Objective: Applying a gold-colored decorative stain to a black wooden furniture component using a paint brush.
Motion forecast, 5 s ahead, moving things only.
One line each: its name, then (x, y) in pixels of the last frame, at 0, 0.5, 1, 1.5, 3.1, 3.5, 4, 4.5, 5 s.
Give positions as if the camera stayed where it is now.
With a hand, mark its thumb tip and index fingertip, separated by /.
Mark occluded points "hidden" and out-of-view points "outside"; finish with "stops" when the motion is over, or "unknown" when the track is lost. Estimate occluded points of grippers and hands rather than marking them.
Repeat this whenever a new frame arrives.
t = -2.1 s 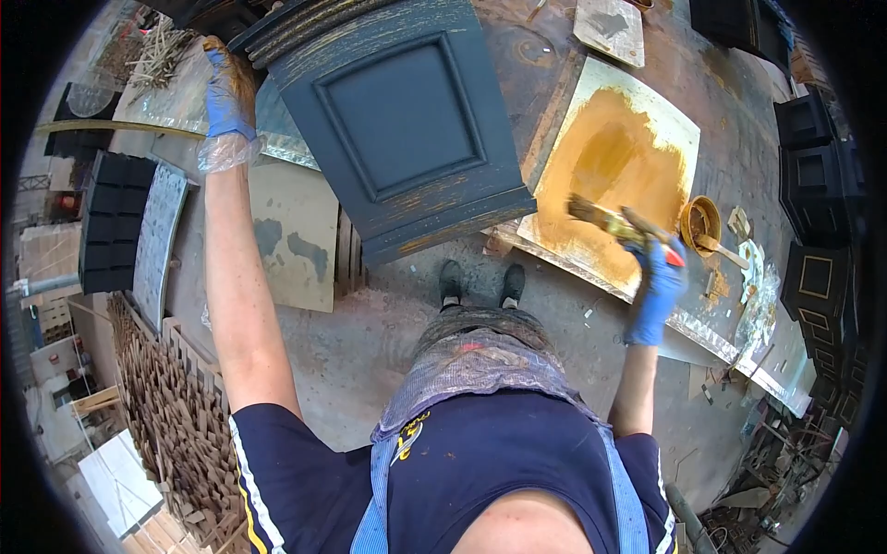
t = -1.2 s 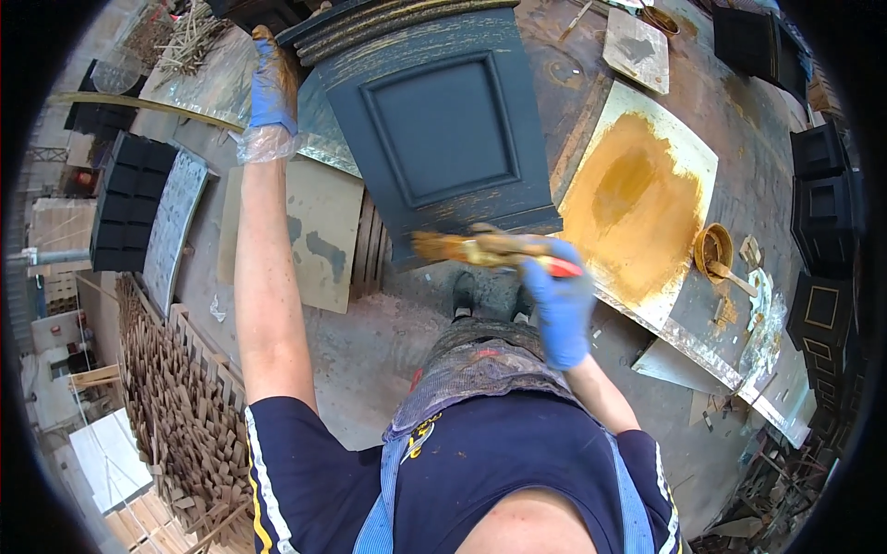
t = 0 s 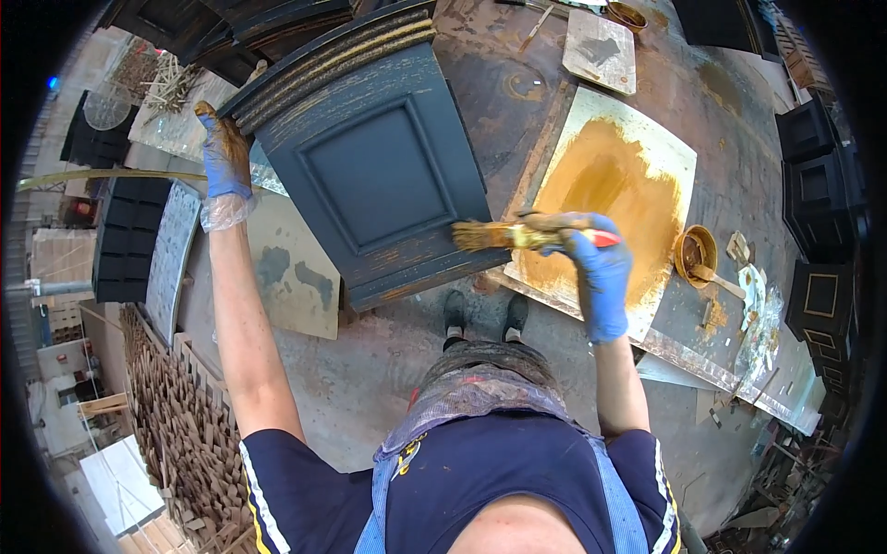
black wooden paneled box: (374, 173) (374, 173) (385, 176) (382, 178) (383, 182) (378, 181) (386, 184) stops
paint brush with red-tipped handle: (528, 237) (544, 218) (542, 217) (533, 206) (547, 159) (546, 147) (532, 135) (574, 116) (586, 91)
left hand: (223, 138)/(221, 114) (239, 143)/(226, 114) (226, 136)/(225, 116) (220, 143)/(228, 111) (209, 120)/(233, 106) (201, 125)/(235, 102) (207, 133)/(234, 118) (205, 137)/(226, 123) (205, 146)/(237, 127)
right hand: (576, 228)/(565, 222) (590, 216)/(578, 207) (589, 216)/(583, 209) (579, 207)/(580, 198) (607, 162)/(608, 147) (599, 149)/(596, 135) (580, 137)/(588, 122) (604, 123)/(608, 108) (630, 97)/(626, 85)

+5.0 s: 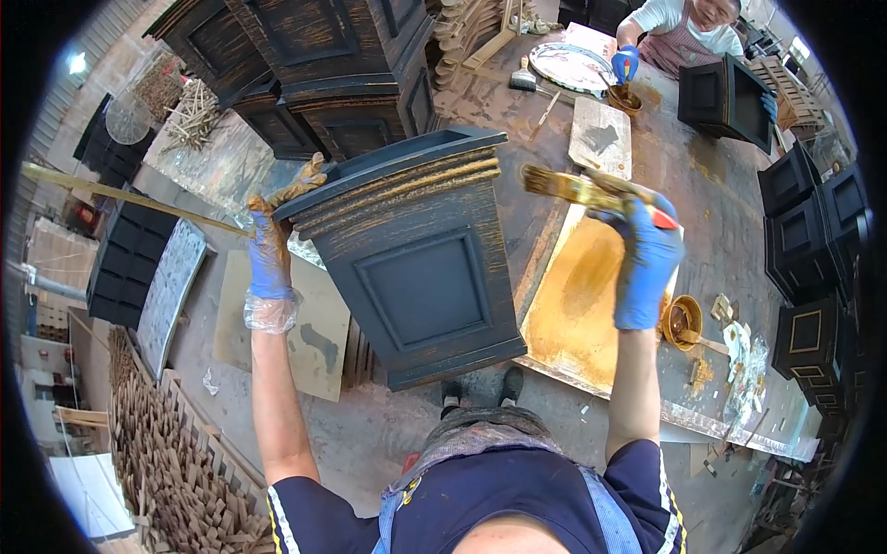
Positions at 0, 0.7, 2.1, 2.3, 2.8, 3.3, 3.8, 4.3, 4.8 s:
black wooden paneled box: (413, 269) (437, 282) (404, 292) stops
paint brush with red-tipped handle: (596, 195) (670, 328) (503, 206) (467, 200) (533, 224) (542, 241) (530, 253) (525, 271) (556, 296)
left hand: (250, 203)/(277, 189) (419, 252)/(416, 228) (358, 386)/(374, 376) (360, 392)/(382, 384) (365, 400)/(389, 400) (362, 395)/(390, 390) (363, 393)/(394, 388) (364, 390)/(405, 389) (362, 396)/(404, 389)
right hand: (631, 200)/(628, 188) (702, 343)/(699, 326) (540, 188)/(526, 191) (493, 185)/(492, 186) (572, 208)/(564, 209) (582, 224)/(568, 223) (571, 235)/(561, 234) (567, 251)/(559, 252) (590, 277)/(581, 275)

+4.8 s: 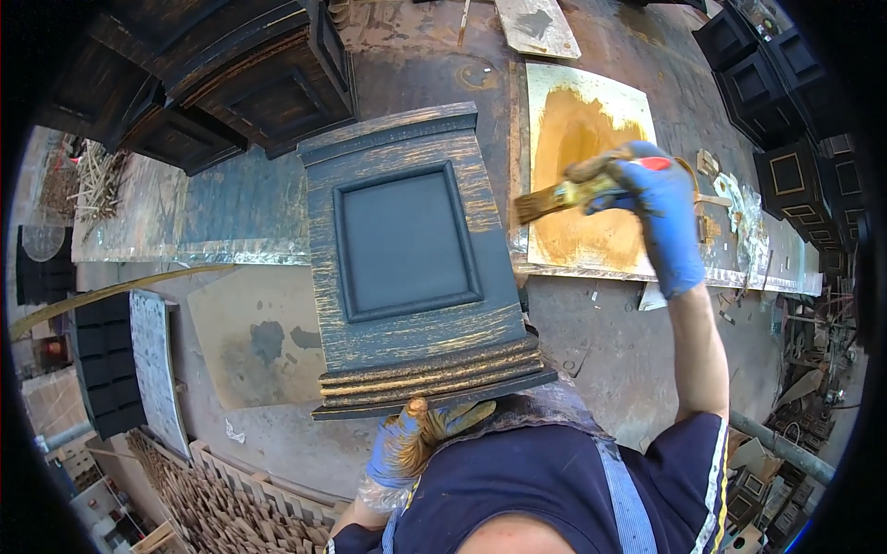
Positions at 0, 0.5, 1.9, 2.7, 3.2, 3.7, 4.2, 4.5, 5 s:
black wooden paneled box: (409, 256) (412, 257) (420, 258) (383, 204) (411, 183) (410, 226) (433, 194) (422, 180) (422, 173)
paint brush with red-tipped handle: (585, 190) (609, 212) (569, 276) (687, 218) (670, 223) (671, 209) (653, 199) (595, 173) (405, 140)
left hand: (419, 398)/(451, 361) (422, 401)/(450, 362) (426, 397)/(439, 352) (205, 219)/(225, 215) (328, 118)/(314, 106) (340, 132)/(345, 108) (391, 87)/(350, 80) (358, 60)/(325, 50) (334, 40)/(319, 46)
right hand: (618, 159)/(604, 159) (645, 183)/(633, 180) (635, 240)/(624, 234) (722, 215)/(702, 210) (706, 218)/(689, 213) (708, 203)/(687, 196) (696, 191)/(673, 187) (658, 162)/(626, 150) (452, 120)/(438, 97)

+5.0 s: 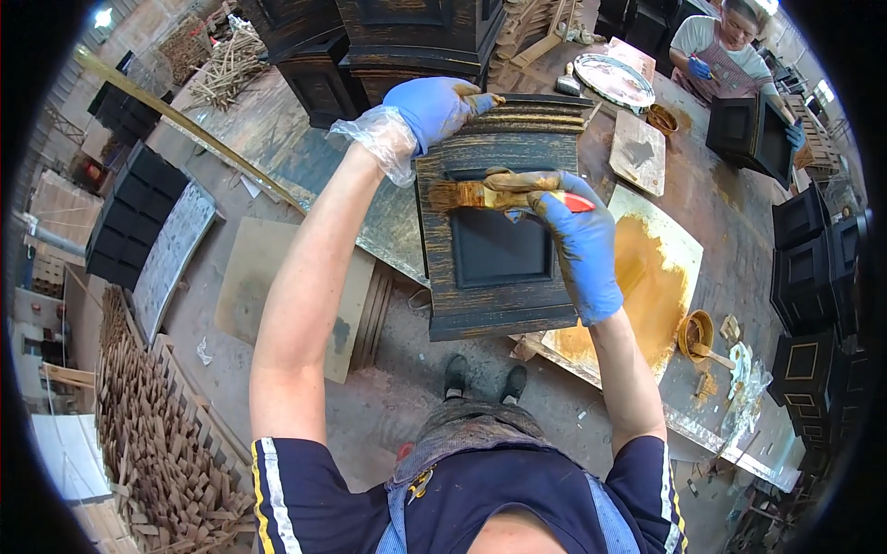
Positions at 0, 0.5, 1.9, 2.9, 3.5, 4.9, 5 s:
black wooden paneled box: (499, 227) (499, 223) (498, 243) (470, 234) (470, 235) (540, 266) (518, 273)
paint brush with red-tipped handle: (502, 197) (554, 223) (666, 286) (514, 296) (555, 324) (648, 358) (666, 361)
left hand: (488, 101)/(474, 97) (493, 103)/(473, 98) (480, 151)/(430, 125) (403, 186)/(376, 197) (392, 192)/(381, 191) (498, 179)/(505, 144) (490, 154)/(500, 127)
right hand: (538, 199)/(536, 179) (592, 228)/(596, 211) (697, 310)/(694, 294) (526, 327)/(508, 302) (575, 347)/(561, 327) (665, 360)/(665, 353) (680, 367)/(683, 360)

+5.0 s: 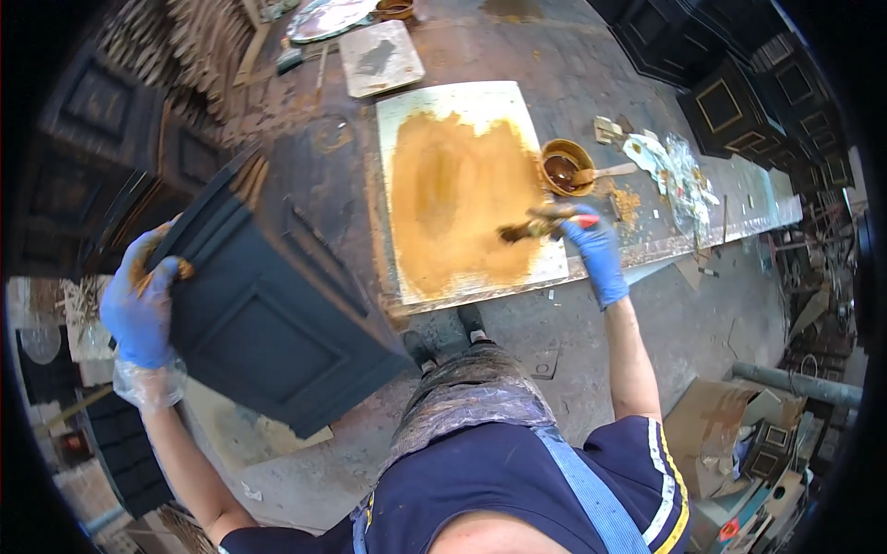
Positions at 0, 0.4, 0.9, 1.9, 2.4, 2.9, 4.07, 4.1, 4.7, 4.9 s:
black wooden paneled box: (277, 305) (277, 262) (274, 261) (267, 276) (263, 277) (255, 286) (242, 273) (245, 269) (239, 280) (242, 276)
paint brush with red-tipped handle: (545, 226) (581, 179) (581, 173) (582, 181) (455, 174) (450, 261) (464, 190) (459, 167) (165, 259) (214, 188)
left hand: (167, 257)/(161, 227) (168, 269)/(158, 241) (153, 313)/(137, 291) (138, 317)/(126, 301) (144, 301)/(127, 286) (112, 319)/(117, 295) (114, 295)/(144, 242) (116, 294)/(145, 241) (116, 289)/(140, 242) (118, 286)/(140, 241)
right hand: (565, 221)/(565, 211) (586, 179)/(589, 170) (585, 173)/(586, 165) (595, 181)/(596, 170) (465, 154)/(465, 152) (455, 252)/(447, 243) (474, 202)/(469, 203) (478, 172)/(469, 170) (178, 237)/(178, 215) (239, 164)/(244, 144)

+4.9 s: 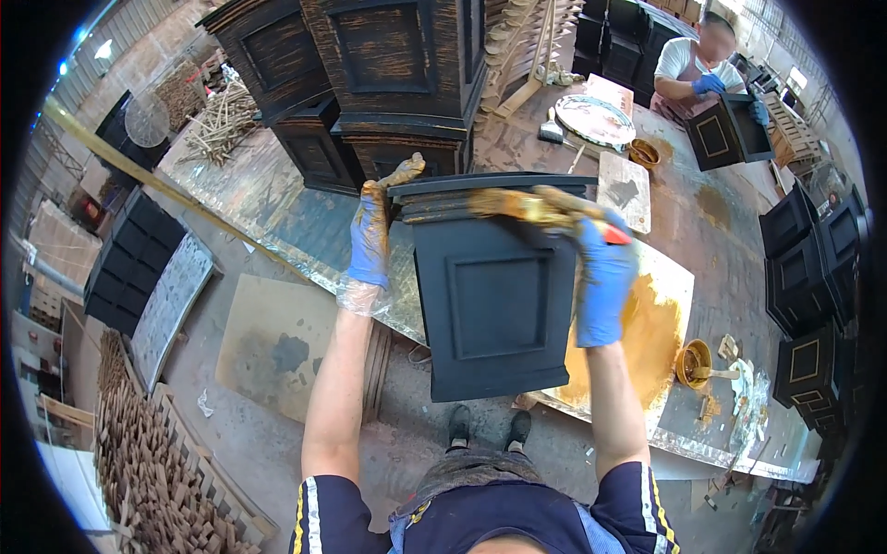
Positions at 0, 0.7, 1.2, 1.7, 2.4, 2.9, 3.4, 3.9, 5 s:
paint brush with red-tipped handle: (543, 213) (504, 210) (484, 228) (549, 228) (589, 247) (477, 226) (600, 226) (481, 224) (551, 247)
left hand: (371, 182)/(410, 170) (369, 186)/(393, 176) (367, 185)/(394, 173) (358, 189)/(382, 178) (367, 187)/(383, 176) (373, 190)/(387, 179) stops
right hand: (586, 222)/(590, 210) (559, 215)/(566, 203) (519, 233)/(529, 215) (586, 240)/(594, 223) (653, 274)/(631, 258) (529, 222)/(518, 212) (639, 239)/(634, 226) (523, 236)/(522, 213) (632, 241)/(595, 237)

